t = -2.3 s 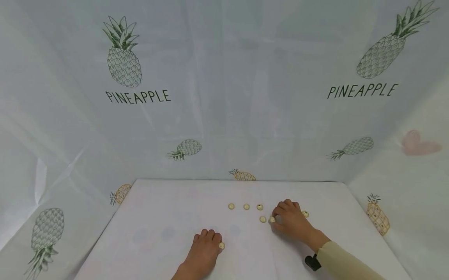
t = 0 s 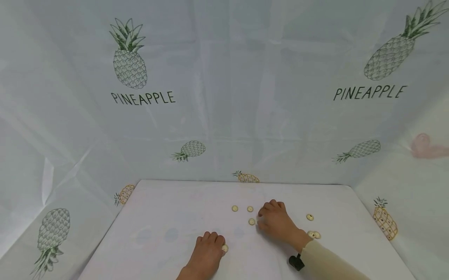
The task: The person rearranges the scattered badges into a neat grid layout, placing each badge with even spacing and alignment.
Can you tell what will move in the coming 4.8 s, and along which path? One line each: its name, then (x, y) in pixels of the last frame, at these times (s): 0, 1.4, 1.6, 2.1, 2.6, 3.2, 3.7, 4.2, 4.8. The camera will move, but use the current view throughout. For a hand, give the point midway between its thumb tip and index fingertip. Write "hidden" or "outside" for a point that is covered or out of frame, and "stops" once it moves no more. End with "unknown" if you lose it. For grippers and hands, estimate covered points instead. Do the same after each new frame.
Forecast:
round cream badge with dark spot: (311, 233) (310, 234) (310, 234) (308, 234) (298, 233) (292, 234) stops
right hand: (262, 223) (314, 239) (313, 239) (313, 239) (303, 239) (296, 240) stops

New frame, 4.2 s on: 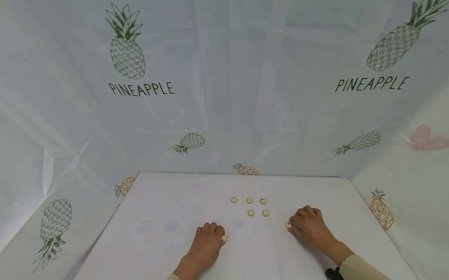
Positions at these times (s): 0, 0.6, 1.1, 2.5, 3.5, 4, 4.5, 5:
round cream badge with dark spot: (288, 225) (287, 225) (283, 221) (235, 213) stops
right hand: (293, 230) (292, 230) (289, 224) (239, 215) (237, 216) (246, 213) (278, 217) (312, 222)

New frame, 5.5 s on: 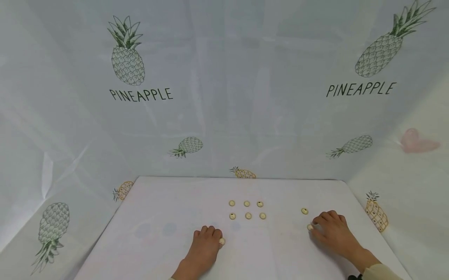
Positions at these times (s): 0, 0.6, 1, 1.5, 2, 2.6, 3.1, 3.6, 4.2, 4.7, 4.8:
round cream badge: (310, 227) (308, 227) (308, 227) (307, 228) (303, 225) (287, 223) (275, 223) (266, 228) stops
right hand: (316, 231) (312, 231) (313, 233) (313, 233) (308, 229) (292, 226) (280, 227) (270, 232) stops

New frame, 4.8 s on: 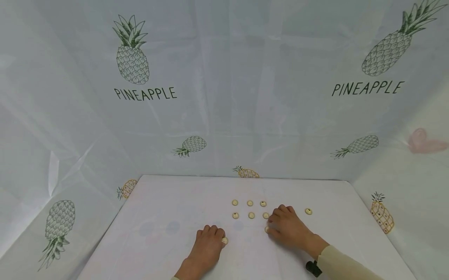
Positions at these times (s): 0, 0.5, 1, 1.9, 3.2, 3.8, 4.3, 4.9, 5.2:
round cream badge with dark spot: (308, 211) hidden hidden (306, 212) (303, 212) (292, 213) (276, 216) (256, 227) (252, 228)
right hand: (272, 230) (296, 215) (313, 212) (310, 216) (306, 217) (298, 216) (280, 220) (261, 230) (255, 231)

